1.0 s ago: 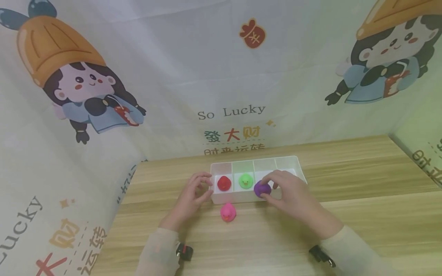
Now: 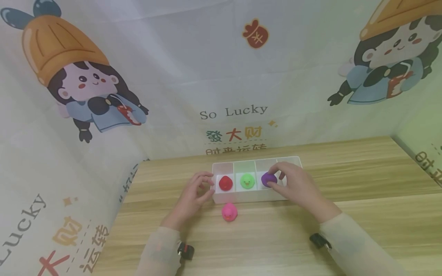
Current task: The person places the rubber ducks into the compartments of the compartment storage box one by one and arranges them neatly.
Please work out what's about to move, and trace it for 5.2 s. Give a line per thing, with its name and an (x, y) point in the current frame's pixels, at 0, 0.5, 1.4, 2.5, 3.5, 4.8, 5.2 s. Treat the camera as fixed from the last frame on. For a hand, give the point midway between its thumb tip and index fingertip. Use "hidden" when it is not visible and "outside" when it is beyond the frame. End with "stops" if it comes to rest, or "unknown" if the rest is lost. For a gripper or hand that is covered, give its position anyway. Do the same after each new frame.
right hand: (260, 177) (256, 176) (255, 176) (255, 175) (255, 174) (246, 188) (239, 197)

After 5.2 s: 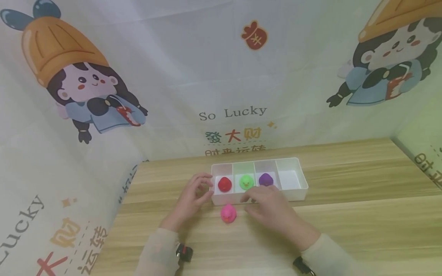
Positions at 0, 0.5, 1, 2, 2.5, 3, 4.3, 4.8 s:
pink rubber duck: (228, 214) (228, 214) (228, 214) (228, 214) (229, 215) (230, 213) (239, 210) (246, 206)
right hand: (237, 199) (230, 206) (225, 206) (219, 209) (221, 208) (220, 207) (229, 206) (236, 202)

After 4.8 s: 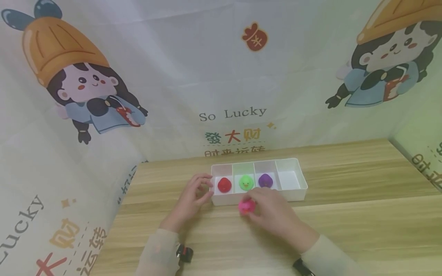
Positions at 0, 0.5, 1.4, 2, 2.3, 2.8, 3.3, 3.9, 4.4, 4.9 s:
pink rubber duck: (247, 206) (254, 202) (267, 190) (284, 182) (289, 180) (290, 177) (290, 177) (288, 178) stops
right hand: (236, 203) (244, 199) (258, 189) (272, 181) (279, 178) (279, 175) (278, 175) (275, 176) (276, 177) (279, 177)

